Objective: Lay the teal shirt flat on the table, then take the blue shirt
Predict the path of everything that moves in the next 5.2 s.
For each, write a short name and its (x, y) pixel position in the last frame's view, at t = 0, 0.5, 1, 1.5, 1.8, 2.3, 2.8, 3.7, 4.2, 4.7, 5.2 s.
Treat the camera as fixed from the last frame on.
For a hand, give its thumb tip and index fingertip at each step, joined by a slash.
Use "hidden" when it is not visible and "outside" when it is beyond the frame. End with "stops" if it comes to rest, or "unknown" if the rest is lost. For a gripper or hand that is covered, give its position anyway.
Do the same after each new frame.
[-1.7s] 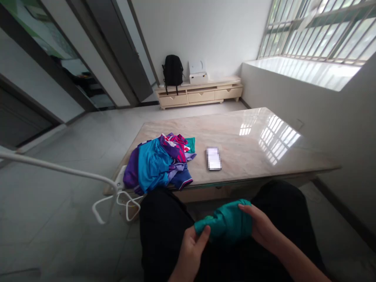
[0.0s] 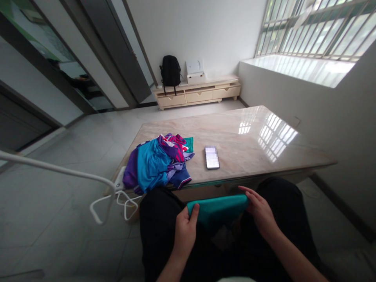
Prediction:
teal shirt: (219, 211) (216, 208) (220, 198) (222, 212) (229, 211) (256, 61) (247, 126) (248, 147) stops
left hand: (198, 204)/(197, 217) (195, 197)/(194, 197) (197, 199)/(192, 185) (192, 204)/(195, 204) (194, 194)/(196, 195) (228, 25)/(222, 37) (237, 135)/(238, 136) (176, 163)/(172, 156) (170, 164)/(163, 158) stops
right hand: (244, 192)/(239, 188) (240, 199)/(237, 192) (252, 193)/(248, 188) (258, 197)/(255, 197) (269, 196)/(264, 193) unknown

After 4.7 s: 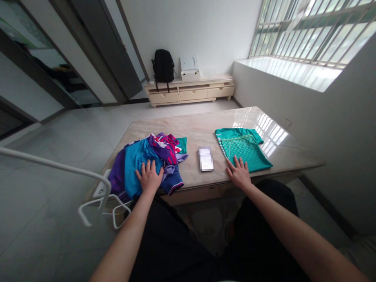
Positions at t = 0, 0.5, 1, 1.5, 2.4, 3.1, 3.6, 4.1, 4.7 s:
right hand: (227, 168)/(227, 158) (226, 168)/(227, 158) (226, 168)/(227, 158) (226, 167)/(227, 157) (226, 165)/(227, 156) (226, 166)/(227, 157) (232, 155)/(233, 149) (235, 149)/(240, 143) unknown

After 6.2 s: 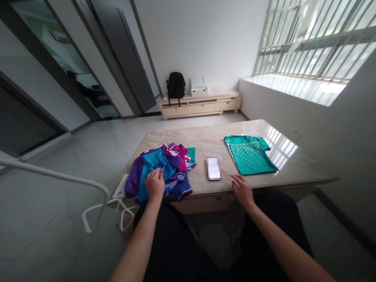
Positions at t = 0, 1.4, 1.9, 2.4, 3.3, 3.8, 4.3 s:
blue shirt with white print: (153, 167) (212, 256) (202, 271) (230, 255) (247, 235) (245, 259) (226, 248)
right hand: (233, 182)/(229, 176) (208, 253)/(205, 257) (216, 274)/(205, 278) (242, 210)/(239, 222) (302, 206)/(296, 200) (259, 243)/(252, 246) (236, 246)/(229, 244)

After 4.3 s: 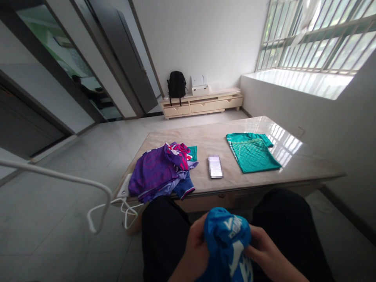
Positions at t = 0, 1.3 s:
blue shirt with white print: (228, 244) (257, 231)
left hand: (221, 230)/(226, 228) (184, 241)/(174, 238)

